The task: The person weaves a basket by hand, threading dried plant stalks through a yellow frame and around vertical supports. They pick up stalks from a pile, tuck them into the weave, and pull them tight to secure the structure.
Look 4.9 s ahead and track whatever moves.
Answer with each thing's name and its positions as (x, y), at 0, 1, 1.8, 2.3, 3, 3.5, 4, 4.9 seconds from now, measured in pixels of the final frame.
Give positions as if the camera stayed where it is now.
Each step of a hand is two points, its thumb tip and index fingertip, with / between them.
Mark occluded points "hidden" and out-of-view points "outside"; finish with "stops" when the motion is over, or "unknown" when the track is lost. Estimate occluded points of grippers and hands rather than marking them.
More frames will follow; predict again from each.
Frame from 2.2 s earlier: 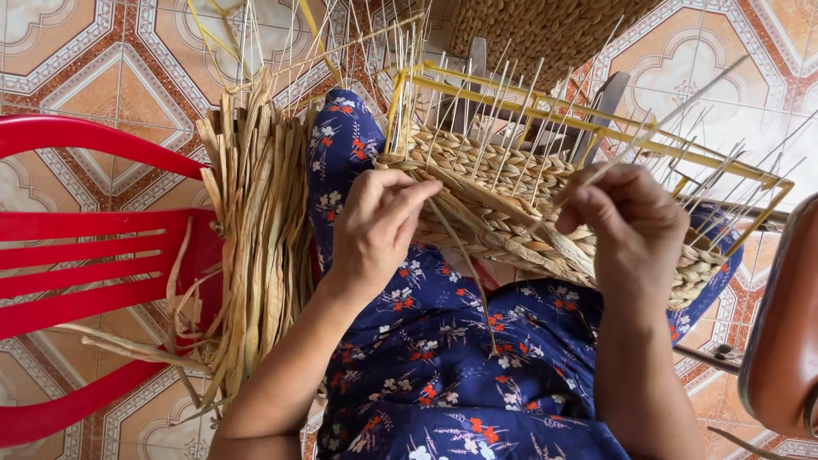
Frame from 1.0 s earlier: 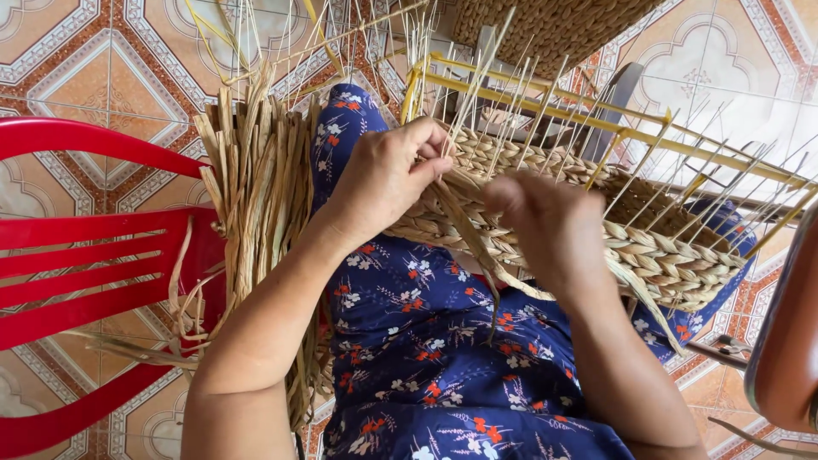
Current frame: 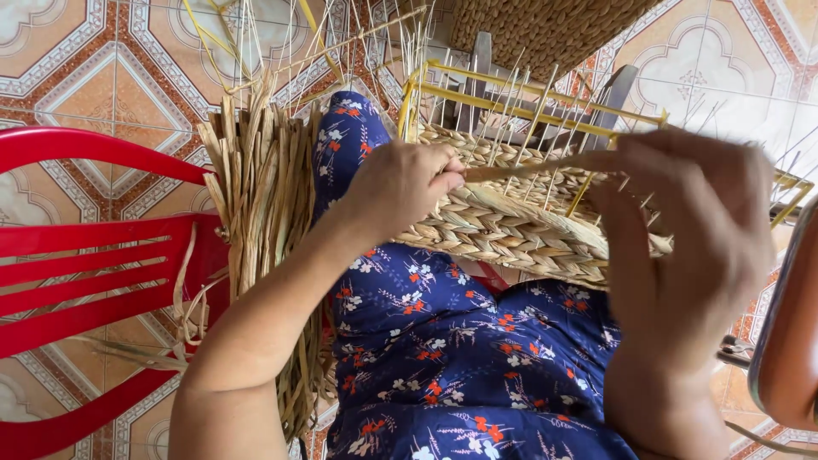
wide tan dried stalk: (550, 166) (506, 188) (490, 202) (578, 182) (554, 198) (619, 243) (550, 206) (544, 268)
thin pale dried stalk: (597, 282) (511, 250) hidden hidden hidden hidden (561, 184) (601, 172)
left hand: (461, 178)/(453, 177) (459, 184)/(474, 172) (470, 169)/(471, 168) (474, 179)/(474, 163) (489, 183)/(501, 172) (481, 167)/(478, 149) (510, 189)/(499, 190) (501, 182)/(495, 181)
right hand: (568, 191)/(568, 174) (514, 207)/(533, 168) (522, 239)/(520, 217) (513, 190)/(508, 166) (564, 215)/(580, 183) (516, 246)/(544, 212) (577, 202)/(586, 186) (575, 219)/(554, 205)

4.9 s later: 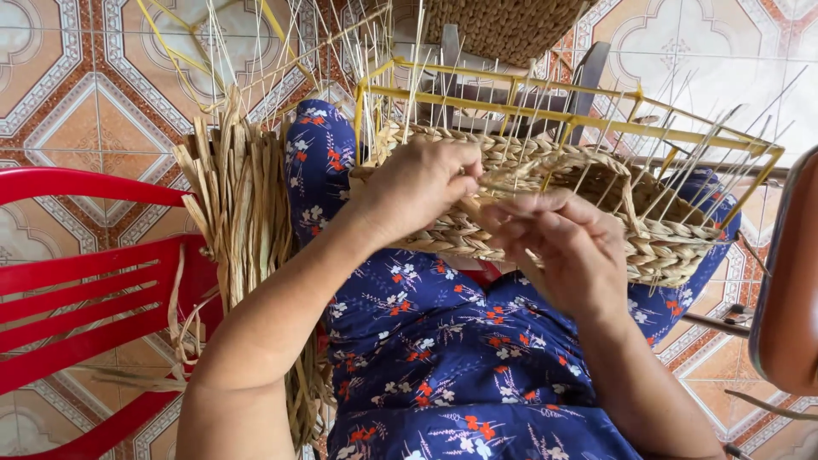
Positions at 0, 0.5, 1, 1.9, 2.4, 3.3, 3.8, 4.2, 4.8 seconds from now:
wide tan dried stalk: (530, 262) (543, 266) (517, 231) (521, 176) (582, 196) (553, 203) (549, 200) (554, 199) (602, 249)
thin pale dried stalk: (575, 160) (614, 230) hidden hidden hidden (538, 254) (547, 223) (555, 197) (634, 167)
left hand: (477, 180)/(472, 180) (477, 160)/(481, 174) (481, 181)/(488, 157) (485, 187)/(488, 182) (480, 189)/(481, 172) (503, 190)/(503, 183) (488, 163)/(484, 145) (513, 195)/(511, 187) (499, 180)/(505, 155)
right hand: (550, 212)/(527, 199) (529, 214)/(543, 206) (531, 250)/(537, 229) (519, 186)/(520, 185) (515, 206)/(512, 197) (579, 221)/(596, 187) (538, 242)/(572, 205) (569, 209)/(560, 193) (546, 168)/(540, 164)

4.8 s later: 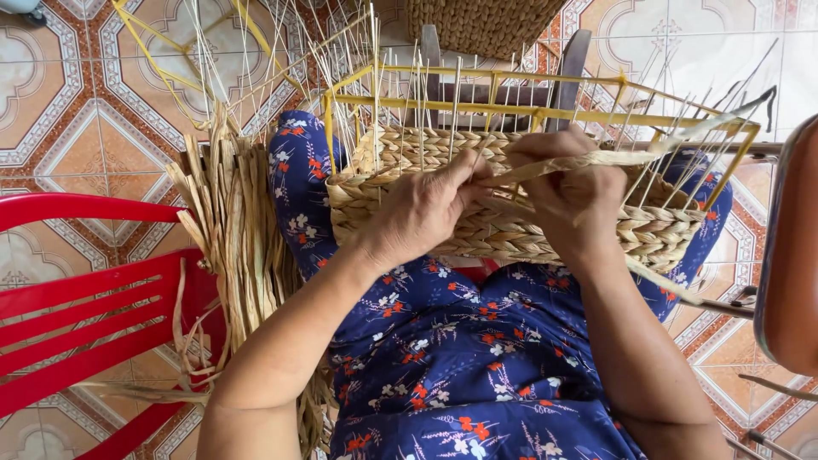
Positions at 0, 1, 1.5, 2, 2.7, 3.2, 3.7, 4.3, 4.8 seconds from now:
long greenish-tan dried stalk: hidden hidden (207, 204) (232, 233) (430, 250) (529, 263) (444, 180) (506, 181) (501, 183)
wide tan dried stalk: (588, 243) (536, 251) (536, 251) (536, 251) (536, 251) (536, 251) (536, 251) (600, 237) (619, 241)
thin pale dried stalk: (613, 157) (578, 210) (559, 227) (541, 228) (554, 230) (563, 230) (563, 230) (551, 260) (567, 256)
left hand: (479, 181)/(483, 155) (463, 166)/(474, 150) (206, 213)/(199, 210) (235, 242)/(233, 246) (384, 283)/(401, 278) (351, 343)/(357, 331) (451, 202)/(454, 181) (474, 198)/(470, 191) (484, 194)/(479, 188)
right hand: (527, 164)/(521, 161) (545, 210)/(554, 200) (572, 230)/(570, 225) (544, 231)/(541, 224) (492, 228)/(477, 178) unknown

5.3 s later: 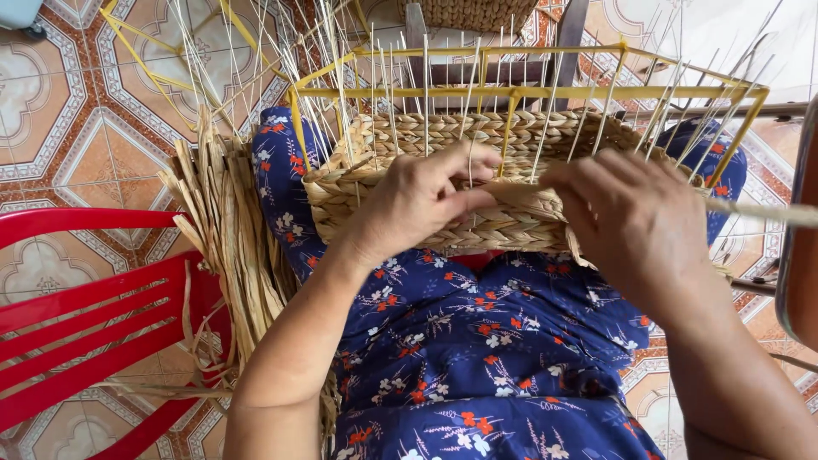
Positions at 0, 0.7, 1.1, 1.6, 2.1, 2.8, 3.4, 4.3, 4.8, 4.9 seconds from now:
partly woven basket with yellow frame: (511, 166) (510, 167) (506, 162) (505, 157) (494, 157) (498, 159) (498, 159) (488, 163) (491, 157) (489, 154)
long greenish-tan dried stalk: (665, 201) (462, 90) (499, 96) (569, 129) (656, 183) (665, 161) (677, 164) (681, 190) hidden hidden
wide tan dried stalk: (562, 204) (629, 246) (561, 212) (551, 213) (547, 220) (635, 142) (634, 143) (636, 138) (603, 206) (606, 204)
thin pale dried stalk: (573, 243) (573, 243) (573, 243) (573, 243) (573, 243) (573, 243) (573, 243) (547, 241) stops
left hand: (490, 185)/(489, 165) (488, 169)/(480, 163) (489, 164)/(489, 160) (485, 166)/(487, 164) (481, 167)/(507, 153) (516, 166)/(510, 152) (510, 178)/(520, 162) (519, 169)/(518, 162) (527, 156)/(537, 155) (525, 154)/(535, 153)
right hand: (554, 193)/(558, 184) (535, 154)/(529, 125) (548, 109)/(542, 96) (600, 177)/(585, 161) (590, 247)/(603, 222) (522, 238)/(534, 208) (555, 178)/(559, 163) (616, 181)/(603, 183) (643, 191)/(659, 183) (653, 193)/(673, 187)

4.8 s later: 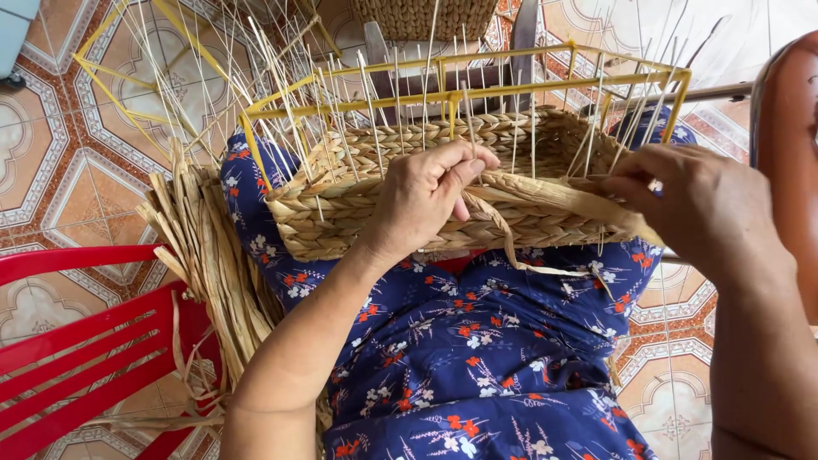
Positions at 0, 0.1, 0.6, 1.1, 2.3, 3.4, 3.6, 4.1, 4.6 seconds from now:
partly woven basket with yellow frame: (460, 169) (457, 166) (458, 172) (463, 172) (452, 169) (451, 172) (447, 170) stops
long greenish-tan dried stalk: hidden hidden hidden hidden (640, 84) (615, 186) (618, 192) (677, 186) (578, 218)
wide tan dried stalk: (575, 202) (577, 200) (566, 189) (584, 189) (552, 231) (538, 235) (561, 221) (601, 141) (646, 149)
thin pale dried stalk: (509, 245) (507, 245) (507, 248) (496, 225) (621, 170) (594, 200) (588, 208) (572, 225) (556, 243)
left hand: (485, 166)/(496, 164) (483, 164)/(494, 162) (486, 167)/(489, 162) (487, 162)/(482, 152) (493, 180)/(497, 164) (510, 186)/(503, 159) (505, 165)/(498, 156) (511, 177)/(505, 165) (507, 184)/(520, 160)
right hand: (602, 185)/(617, 176) (610, 186)/(629, 178) (566, 202)/(595, 178) (508, 256)/(516, 238) (581, 175)/(571, 177) (556, 248)/(572, 232) (563, 246)/(570, 230) (557, 187)/(545, 166) (608, 181)/(600, 178)

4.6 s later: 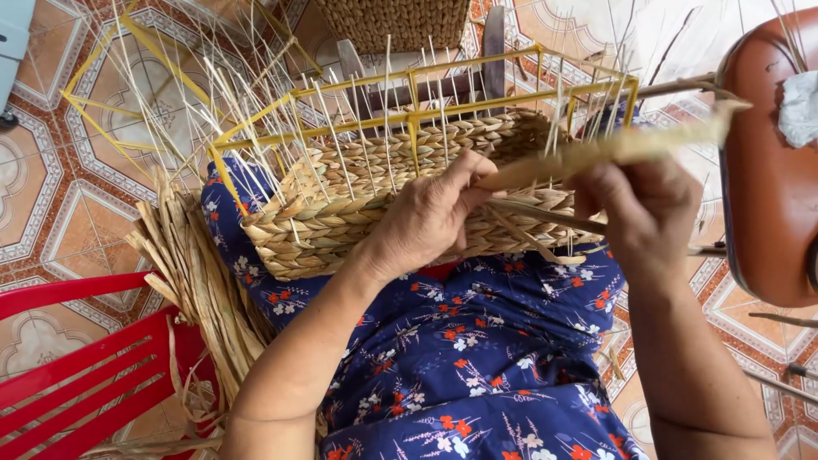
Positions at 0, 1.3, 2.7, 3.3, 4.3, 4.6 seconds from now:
long greenish-tan dried stalk: (556, 217) (531, 217) (595, 159) (600, 157) (576, 207) (585, 223)
wide tan dried stalk: (613, 147) (597, 187) (563, 256) (562, 253) (637, 149) (635, 139)
thin pale dried stalk: (537, 243) hidden (597, 183) (580, 183) (561, 231) (550, 236)
left hand: (485, 189)/(495, 165) (506, 166)/(499, 145) (532, 181)/(541, 173) (512, 169)/(509, 149) (523, 185)/(533, 167) (545, 174)/(544, 169)
right hand: (583, 179)/(574, 177) (544, 240)/(557, 215) (575, 186)/(603, 141) (589, 218)/(602, 196) (573, 158)/(568, 143) (667, 163)/(646, 164)

